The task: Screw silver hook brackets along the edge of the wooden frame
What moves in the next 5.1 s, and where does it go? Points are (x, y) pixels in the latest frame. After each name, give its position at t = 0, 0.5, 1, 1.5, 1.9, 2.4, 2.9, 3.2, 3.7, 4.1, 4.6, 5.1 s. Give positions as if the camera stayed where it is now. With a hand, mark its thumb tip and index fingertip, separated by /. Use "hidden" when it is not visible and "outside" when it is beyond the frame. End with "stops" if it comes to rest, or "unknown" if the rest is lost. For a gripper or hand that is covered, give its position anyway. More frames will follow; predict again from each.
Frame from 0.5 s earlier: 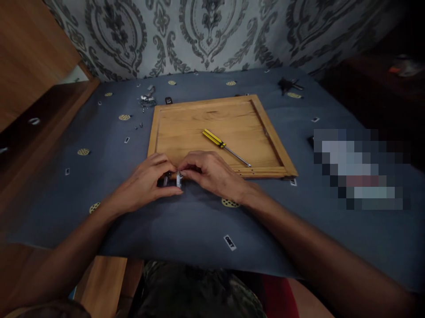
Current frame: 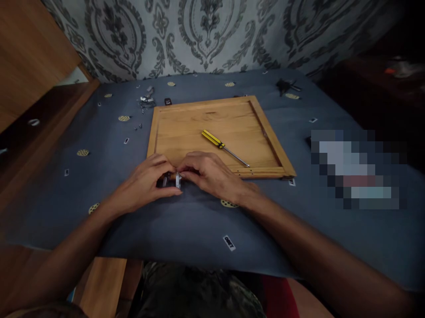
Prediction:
yellow and black screwdriver: (220, 145) (220, 145) (220, 145) (220, 145) (220, 145) (222, 146) (218, 145) (237, 118) (244, 141) (220, 152) (232, 144) (205, 145)
right hand: (181, 173)/(176, 176) (181, 176)/(174, 180) (183, 176)/(174, 180) (183, 177)/(173, 180) (209, 158)/(203, 157) (230, 157)/(227, 153) (236, 149)/(239, 154) (246, 128)/(255, 138) (244, 120)/(259, 129) (219, 150)/(217, 153) (223, 140)/(225, 143) (210, 141)/(203, 141)

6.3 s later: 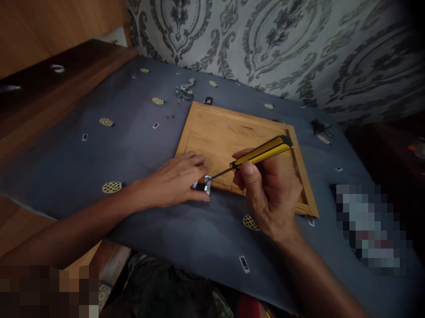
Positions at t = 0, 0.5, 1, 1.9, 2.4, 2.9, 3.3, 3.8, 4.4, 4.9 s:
yellow and black screwdriver: (246, 160) (248, 160) (245, 159) (248, 159) (263, 159) (266, 157) (264, 157) (283, 157) (273, 160) (270, 162)
right hand: (243, 162)/(230, 159) (244, 162)/(232, 160) (241, 162)/(231, 159) (232, 162)/(241, 168) (251, 160)/(252, 167) (256, 157)/(258, 166) (257, 156)/(256, 166) (276, 153)/(276, 163) (267, 156)/(269, 166) (260, 162)/(264, 169)

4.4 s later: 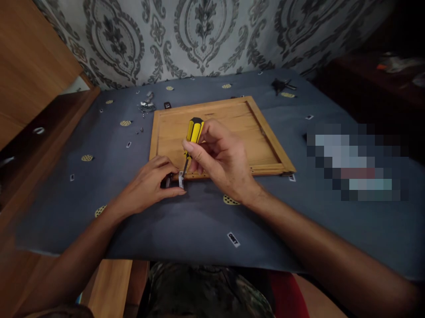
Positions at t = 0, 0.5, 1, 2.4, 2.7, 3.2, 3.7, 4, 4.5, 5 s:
right hand: (177, 144)/(196, 148) (174, 150)/(191, 152) (173, 150)/(187, 150) (170, 147)/(191, 144) (180, 141)/(184, 139) (181, 144)/(187, 140) (178, 143)/(206, 143) (182, 140)/(205, 142) (180, 144)/(202, 145) (179, 146)/(200, 147)

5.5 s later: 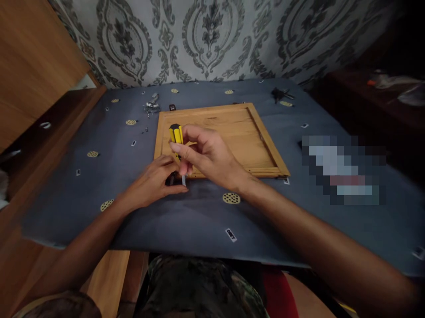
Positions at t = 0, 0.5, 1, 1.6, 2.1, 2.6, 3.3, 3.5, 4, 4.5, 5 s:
yellow and black screwdriver: (178, 144) (171, 146) (180, 147) (201, 140) (198, 143) (199, 145) (192, 150) (190, 149) (199, 148) (197, 149) (186, 148)
right hand: (163, 146)/(181, 152) (150, 150)/(179, 153) (166, 154)/(179, 152) (189, 137)/(198, 138) (191, 140)/(200, 143) (191, 139)/(200, 144) (177, 152)/(191, 152) (178, 152)/(190, 155) (188, 146)/(198, 147) (185, 148)/(196, 150) (172, 153)/(185, 154)

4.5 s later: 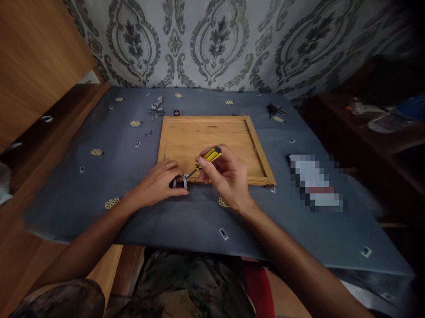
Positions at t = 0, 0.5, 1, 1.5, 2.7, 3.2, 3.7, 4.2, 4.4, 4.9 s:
yellow and black screwdriver: (204, 161) (194, 159) (191, 158) (191, 159) (201, 161) (202, 161) (197, 162) (215, 155) (208, 158) (203, 161)
right hand: (194, 160)/(202, 160) (183, 163)/(192, 162) (176, 162)/(186, 157) (179, 161)/(196, 162) (192, 162)/(204, 166) (192, 165)/(202, 166) (191, 167)/(193, 162) (204, 148)/(221, 159) (196, 156)/(212, 163) (191, 160)/(206, 166)

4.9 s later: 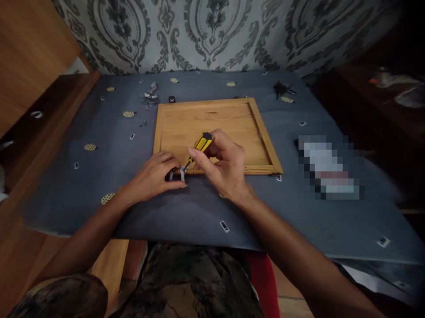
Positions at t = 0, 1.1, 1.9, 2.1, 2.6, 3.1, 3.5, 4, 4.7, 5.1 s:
yellow and black screwdriver: (197, 150) (200, 147) (192, 150) (191, 149) (203, 145) (195, 148) (191, 150) (186, 150) (198, 144) (195, 148)
right hand: (184, 150)/(202, 155) (187, 147)/(209, 152) (180, 158)/(188, 152) (182, 157)/(191, 154) (190, 148)/(209, 153) (183, 153)/(201, 158) (182, 156)/(193, 156) (183, 157)/(183, 158) (186, 152)/(202, 155) (183, 154)/(205, 160)

